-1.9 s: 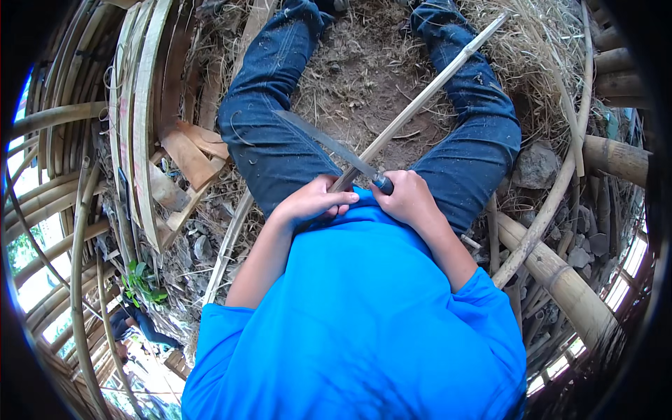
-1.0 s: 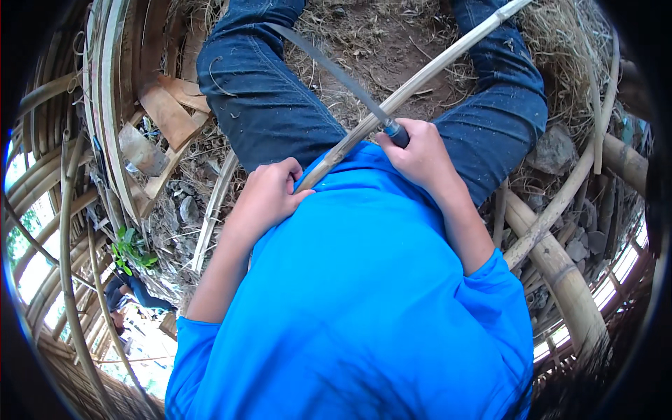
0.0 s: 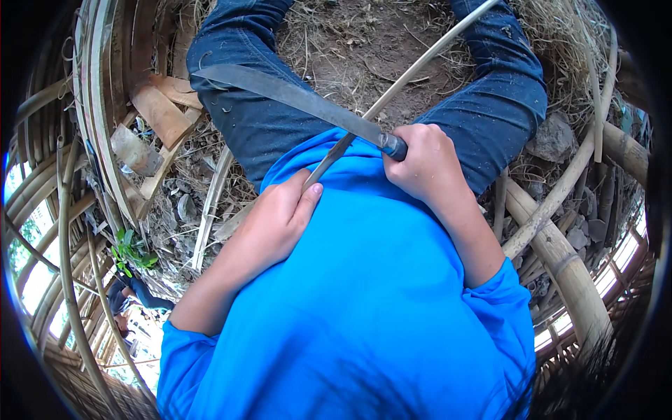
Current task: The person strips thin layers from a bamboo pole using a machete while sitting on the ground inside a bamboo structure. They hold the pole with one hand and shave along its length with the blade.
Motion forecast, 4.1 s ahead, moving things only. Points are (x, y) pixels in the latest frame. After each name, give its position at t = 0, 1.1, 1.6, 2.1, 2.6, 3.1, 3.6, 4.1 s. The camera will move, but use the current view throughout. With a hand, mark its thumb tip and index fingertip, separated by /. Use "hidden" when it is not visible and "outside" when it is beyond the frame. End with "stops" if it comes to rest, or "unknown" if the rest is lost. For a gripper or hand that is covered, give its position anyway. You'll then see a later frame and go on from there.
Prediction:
machete with dark handle: (304, 101) (504, 9) (553, 81) (302, 133) (451, 43) (324, 112) (353, 90) (483, 19)
long thin bamboo strip: (386, 97) (394, 115) (389, 104) (385, 101) (381, 113) (379, 108) (360, 126) (376, 127)
left hand: (321, 182)/(311, 190) (317, 219)/(306, 227) (293, 214)/(288, 225) (312, 195)/(309, 203) (309, 215)/(304, 215) (304, 200)/(299, 215) (301, 218)/(298, 211) (299, 249)/(294, 245)
right hand: (391, 148)/(396, 150) (531, 52)/(542, 52) (534, 72)/(537, 90) (386, 157)/(391, 155) (474, 91)/(477, 94) (406, 152)/(410, 152) (437, 124)/(441, 118) (506, 48)/(515, 45)

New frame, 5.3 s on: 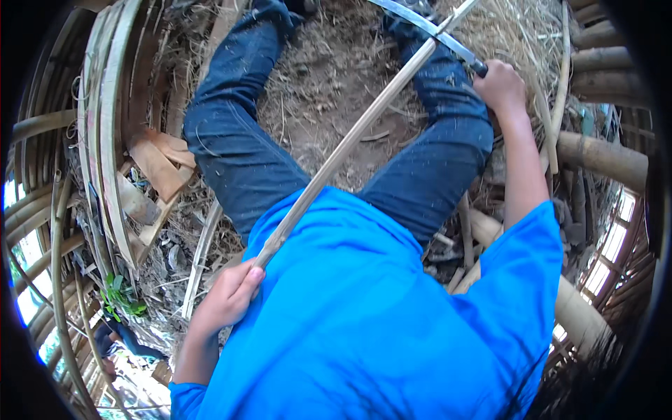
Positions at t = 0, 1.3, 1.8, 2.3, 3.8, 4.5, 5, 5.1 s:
machete with dark handle: (433, 30) (494, 83) (368, 138) (279, 126) (378, 69) (289, 151) (348, 73) (349, 73)
long thin bamboo strip: (354, 136) (267, 50) (317, 44) (360, 66) (349, 120) (344, 119) (337, 133) (333, 135)
left hand: (257, 268)/(260, 283) (208, 217)/(217, 234) (250, 184)/(253, 204) (282, 194)/(278, 204) (298, 228)/(291, 229) stops
right hand: (477, 62)/(486, 63) (481, 77)/(485, 92) (342, 139)/(358, 151) (327, 174)/(336, 171) (423, 114)/(429, 111) (356, 182)/(361, 181) (403, 113)/(408, 110) (403, 107)/(409, 103)

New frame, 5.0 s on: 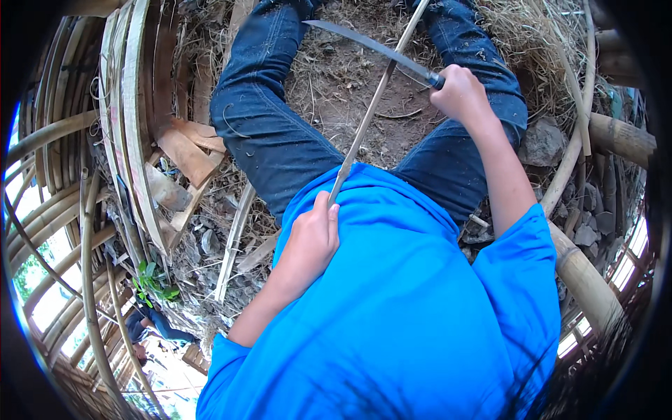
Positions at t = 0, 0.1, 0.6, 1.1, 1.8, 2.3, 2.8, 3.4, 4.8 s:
machete with dark handle: (380, 48) (381, 48) (442, 1) (330, 115) (394, 38) (487, 5) outside (553, 74) (315, 148)
long thin bamboo strip: (373, 107) (369, 109) (382, 100) (379, 85) (382, 97) (420, 105) (438, 116) (374, 77) (390, 93)
left hand: (337, 202)/(331, 205) (337, 200)/(331, 203) (334, 213)/(328, 215) (322, 207)/(324, 206) (313, 229)/(319, 230) (307, 253)/(311, 251) (284, 271)/(286, 269) (275, 233)/(285, 232) (335, 219)/(311, 218)
right hand: (439, 88)/(444, 85) (439, 82)/(445, 78) (482, 31)/(492, 28) (407, 121)/(412, 113) (458, 74)/(465, 72) (536, 43)/(542, 43) (581, 41)/(589, 47) (541, 65)/(542, 72) (381, 164)/(389, 161)

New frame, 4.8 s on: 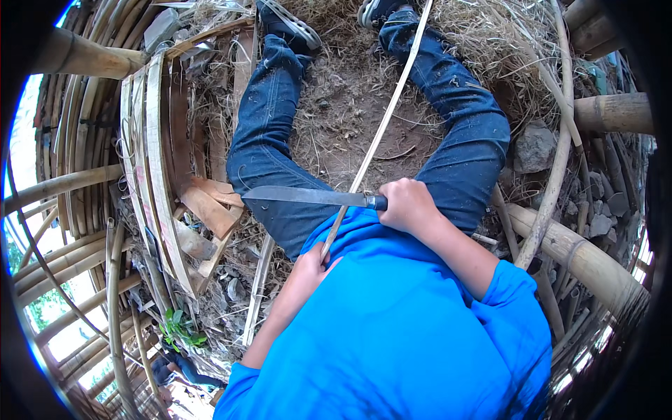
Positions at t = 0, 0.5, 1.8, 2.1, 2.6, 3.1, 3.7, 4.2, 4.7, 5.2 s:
machete with dark handle: (319, 197) (408, 99) (431, 69) (334, 156) (401, 97) (405, 97) (399, 89) (391, 105) (407, 88) (411, 94)
long thin bamboo strip: (378, 139) (379, 147) (372, 161) (368, 164) (366, 175) (360, 181) (361, 171) (358, 177) (358, 183) (356, 187)
left hand: (345, 258)/(323, 260) (342, 265)/(327, 269) (343, 272)/(331, 272) (344, 271)/(330, 273) (345, 270)/(331, 273) (343, 273)/(326, 274) stops
right hand: (379, 205)/(386, 200) (448, 133)/(455, 132) (457, 107)/(466, 107) (397, 174)/(406, 174) (417, 120)/(423, 126) (421, 112)/(429, 125) (421, 104)/(428, 116) (414, 119)/(424, 134) (420, 107)/(430, 120) (421, 114)/(431, 127)

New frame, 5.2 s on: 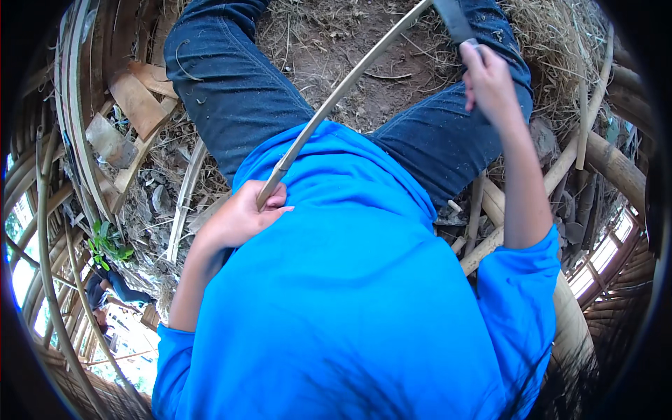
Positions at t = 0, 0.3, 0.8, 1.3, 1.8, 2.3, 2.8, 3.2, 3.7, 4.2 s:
machete with dark handle: (452, 18) (433, 20) (438, 26) (437, 31) (433, 34) (443, 38) (433, 41) (397, 53) (406, 42) (421, 47)
long thin bamboo strip: (336, 97) (333, 97) (333, 98) (327, 96) (330, 99) (331, 102) (328, 102) (330, 99) (323, 113) (324, 110)
left hand: (294, 209)/(262, 206) (293, 208)/(262, 206) (293, 208)/(261, 206) (287, 203)/(251, 199) (292, 206)/(257, 203) (294, 211)/(257, 206) (293, 209)/(256, 203) (295, 209)/(259, 202) (296, 208)/(263, 198) (298, 209)/(263, 198)
right hand: (455, 44)/(456, 63) (444, 47)/(446, 66) (447, 56)/(446, 76) (433, 63)/(432, 84) (446, 63)/(443, 77) (453, 72)/(453, 90) (442, 70)/(438, 86) (422, 88)/(422, 104) (406, 81)/(404, 95) (430, 89)/(435, 103)

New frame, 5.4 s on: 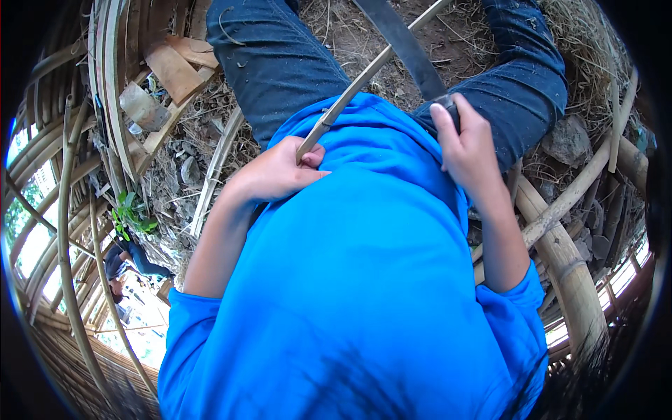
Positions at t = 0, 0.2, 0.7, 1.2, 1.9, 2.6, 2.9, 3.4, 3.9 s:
machete with dark handle: (404, 47) (402, 50) (399, 59) (353, 100) (349, 95) (385, 63) (315, 88) (320, 85) (323, 86)
left hand: (332, 175)/(300, 157) (336, 174)/(304, 156) (337, 173)/(301, 154) (332, 173)/(302, 153) (333, 173)/(304, 154) (345, 153)/(316, 164) (343, 153)/(319, 164) (331, 138)/(311, 150) (330, 139)/(312, 158)
right hand: (440, 98)/(443, 107) (434, 105)/(438, 112) (421, 116)/(428, 124) (403, 139)/(411, 146) (396, 144)/(403, 152) (408, 128)/(420, 110) (382, 137)/(393, 128) (393, 127)/(408, 123) (407, 126)/(419, 121)

